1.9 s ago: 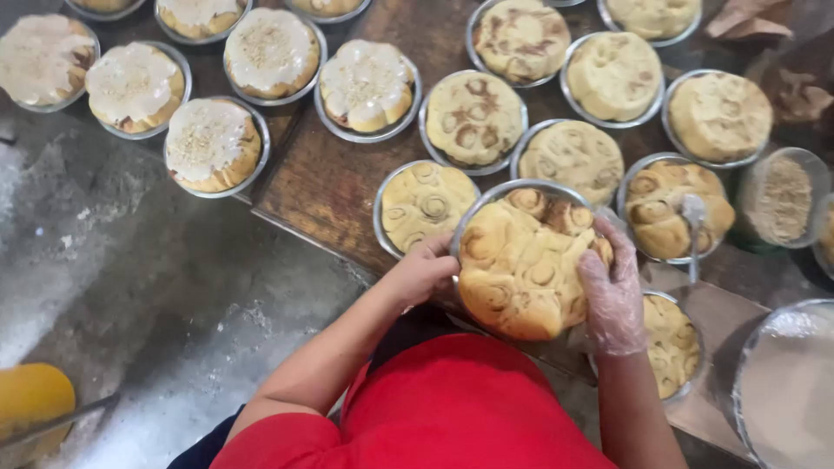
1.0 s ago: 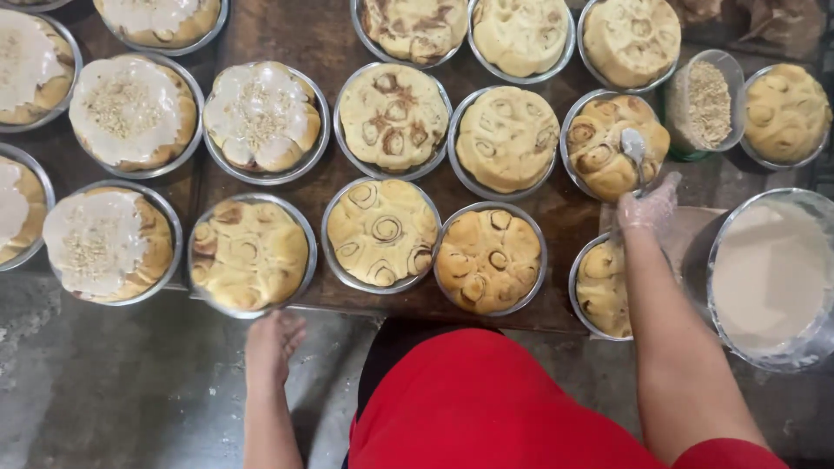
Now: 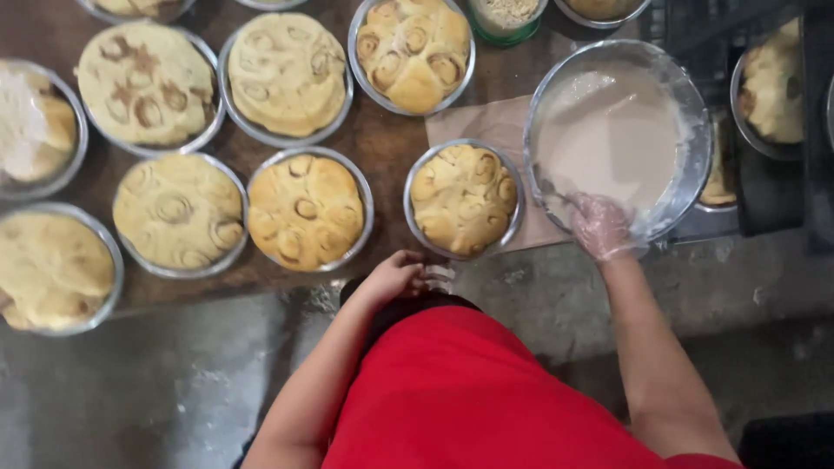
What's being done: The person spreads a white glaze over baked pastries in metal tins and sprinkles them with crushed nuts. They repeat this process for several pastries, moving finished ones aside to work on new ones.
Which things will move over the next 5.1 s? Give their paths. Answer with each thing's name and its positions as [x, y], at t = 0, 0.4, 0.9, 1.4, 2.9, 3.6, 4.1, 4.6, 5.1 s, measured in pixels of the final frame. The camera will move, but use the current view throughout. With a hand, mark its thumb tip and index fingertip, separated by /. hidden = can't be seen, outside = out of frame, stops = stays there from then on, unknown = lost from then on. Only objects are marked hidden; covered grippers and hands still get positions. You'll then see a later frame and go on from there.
swirl pastry in metal tin: [463, 199] [463, 199] [446, 210] [425, 191] [444, 206] [442, 187] [448, 181] [436, 179] [439, 182]
metal spoon: [560, 195] [545, 193] [470, 199] [423, 190] [471, 189] [578, 175] [568, 188] [456, 184] [569, 172]
left hand: [421, 265]/[423, 257] [441, 245]/[432, 235] [420, 246]/[411, 237] [386, 206]/[382, 199] [411, 238]/[412, 221] [388, 197]/[388, 184] [429, 236]/[426, 234] [410, 215]/[406, 213] [387, 195]/[375, 172]
right hand: [576, 207]/[570, 198] [562, 206]/[553, 189] [494, 203]/[486, 197] [477, 221]/[456, 203] [497, 186]/[482, 179] [600, 194]/[590, 184] [583, 204]/[572, 192] [478, 188]/[471, 190] [595, 192]/[582, 181]

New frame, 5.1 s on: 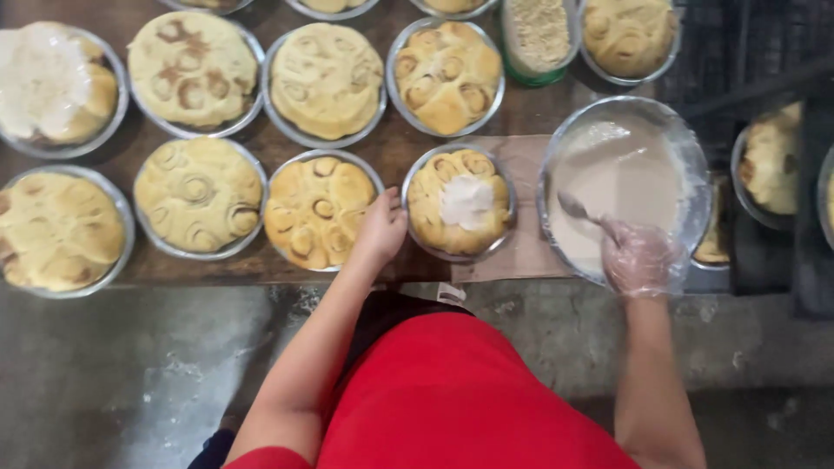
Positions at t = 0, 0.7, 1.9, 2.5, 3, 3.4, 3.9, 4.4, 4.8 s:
swirl pastry in metal tin: [457, 202] [472, 196] [469, 192] [473, 203] [476, 201] [459, 200] [458, 196] [465, 187] [464, 187]
metal spoon: [585, 214] [539, 212] [518, 222] [581, 236] [510, 216] [473, 205] [595, 225] [563, 224] [480, 208]
left hand: [406, 207]/[398, 183] [455, 238]/[451, 233] [443, 207]/[440, 200] [443, 261]/[437, 251] [465, 236]/[464, 225] [451, 235]/[450, 219] [424, 229]/[414, 217] [449, 239]/[445, 228] [453, 224]/[453, 212]
right hand: [607, 236]/[596, 223] [574, 239]/[559, 218] [541, 254]/[525, 226] [598, 251]/[590, 239] [537, 250]/[527, 230] [500, 229]/[495, 213] [621, 243]/[607, 230] [591, 247]/[579, 233] [511, 240]/[493, 218]

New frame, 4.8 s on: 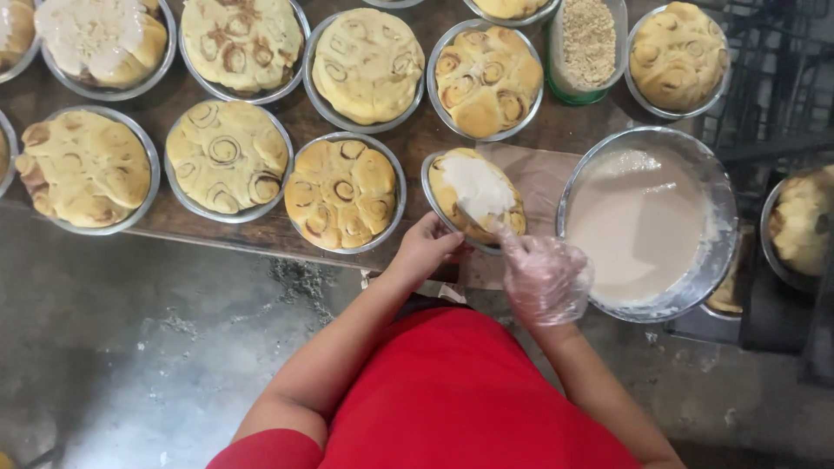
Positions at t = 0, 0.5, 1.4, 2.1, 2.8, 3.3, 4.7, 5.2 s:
swirl pastry in metal tin: [474, 199] [469, 206] [487, 222] [469, 220] [476, 217] stops
metal spoon: [490, 221] [487, 225] [536, 235] [514, 246] [527, 236] [497, 238] [506, 230] [512, 237]
left hand: [459, 234]/[460, 222] [455, 226]/[454, 216] [467, 261]/[466, 247] [442, 237]/[445, 224] [455, 254]/[454, 243] [460, 248]/[460, 234] [463, 257]/[462, 242] [461, 246]/[459, 230]
right hand: [515, 257]/[501, 233] [527, 260]/[511, 237] [568, 268]/[553, 244] [546, 272]/[548, 263] [549, 266]/[540, 244] [521, 256]/[510, 245] [530, 241]/[513, 231] [538, 262]/[531, 244]

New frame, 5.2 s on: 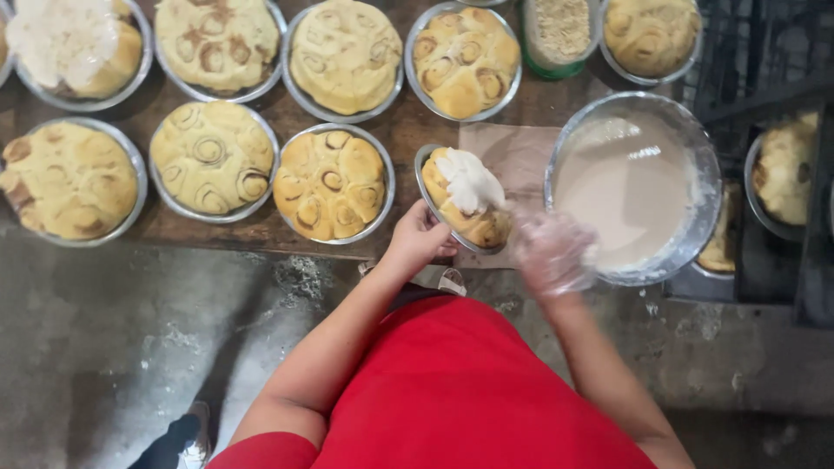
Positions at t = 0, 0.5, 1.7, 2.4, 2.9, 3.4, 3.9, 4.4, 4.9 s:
swirl pastry in metal tin: [464, 198] [485, 199] [450, 202] [477, 208] [469, 210] [470, 201] [484, 199] [480, 198] [458, 200]
metal spoon: [499, 208] [582, 236] [485, 230] [560, 216] [501, 212] [490, 227] [576, 218] [512, 219] [492, 194]
left hand: [449, 223]/[448, 208] [432, 231]/[424, 221] [423, 228]/[420, 211] [426, 241]/[426, 234] [445, 232]/[440, 229] [438, 209]/[432, 206] [446, 230]/[439, 227] [459, 224]/[452, 219] [434, 221]/[428, 215]
right hand: [527, 232]/[518, 214] [607, 258]/[599, 243] [514, 260]/[509, 248] [589, 234]/[577, 217] [524, 234]/[504, 215] [525, 248]/[511, 234] [594, 235]/[589, 222] [539, 238]/[527, 221] [518, 220]/[502, 197]

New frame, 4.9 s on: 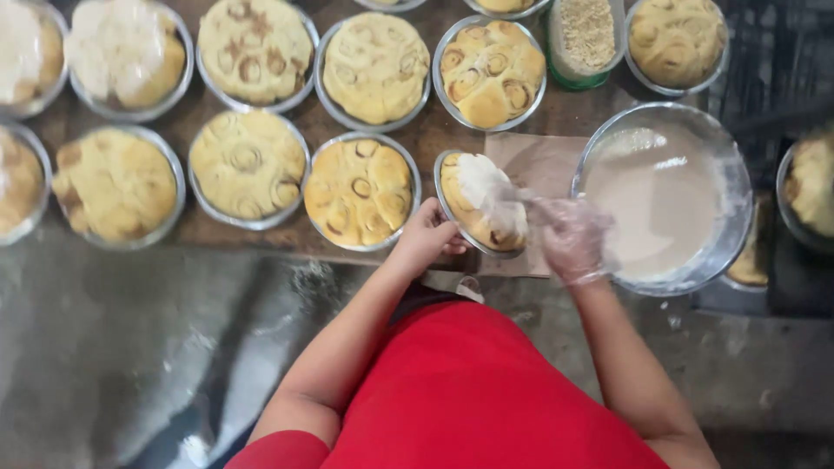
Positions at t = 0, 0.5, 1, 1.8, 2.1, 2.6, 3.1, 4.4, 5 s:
swirl pastry in metal tin: [480, 202] [464, 195] [458, 201] [394, 167] [384, 155] [390, 114] [361, 103] [379, 85] [325, 46]
metal spoon: [516, 195] [478, 219] [616, 250] stops
left hand: [457, 223]/[451, 217] [439, 215]/[439, 206] [425, 227]/[424, 221] [370, 236]/[363, 212] [367, 227]/[357, 207] [364, 183]/[367, 166] [337, 160]/[341, 134] [357, 169]/[355, 145] [321, 132]/[320, 106]
right hand: [545, 222]/[529, 199] [490, 247]/[486, 226] [646, 274]/[653, 291] [581, 50]/[587, 30] [596, 19]/[597, 15] outside [345, 81]/[325, 75] [542, 27]/[545, 20] outside

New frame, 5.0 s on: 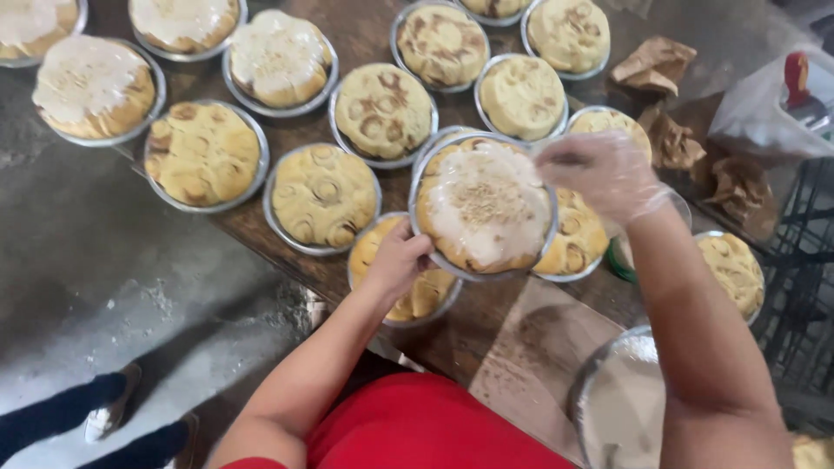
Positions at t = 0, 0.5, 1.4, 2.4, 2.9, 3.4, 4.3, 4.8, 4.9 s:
swirl pastry in metal tin: [205, 156] [205, 156] [205, 156] [205, 156] [205, 156] [210, 186] [497, 325] [517, 326] [517, 326]
swirl pastry in metal tin: [483, 205] [418, 124] outside outside outside hidden hidden hidden hidden
glazed nut-topped pastry in metal tin: [279, 63] [279, 63] [279, 63] [297, 63] outside outside hidden hidden hidden
metal spoon: [609, 456] hidden hidden hidden hidden hidden [627, 459] [648, 454] [649, 460]
left hand: [428, 245]/[438, 222] [386, 164]/[401, 144] outside [338, 138]/[335, 136] [334, 115]/[342, 105] [207, 243]/[211, 241] [453, 325]/[468, 307] [460, 368]/[459, 352] [467, 375]/[466, 361]
right hand: [548, 174]/[546, 163] [426, 78]/[415, 27] [601, 314]/[601, 306] [599, 278]/[590, 278] [598, 332]/[593, 323] [527, 225]/[525, 217] outside outside outside

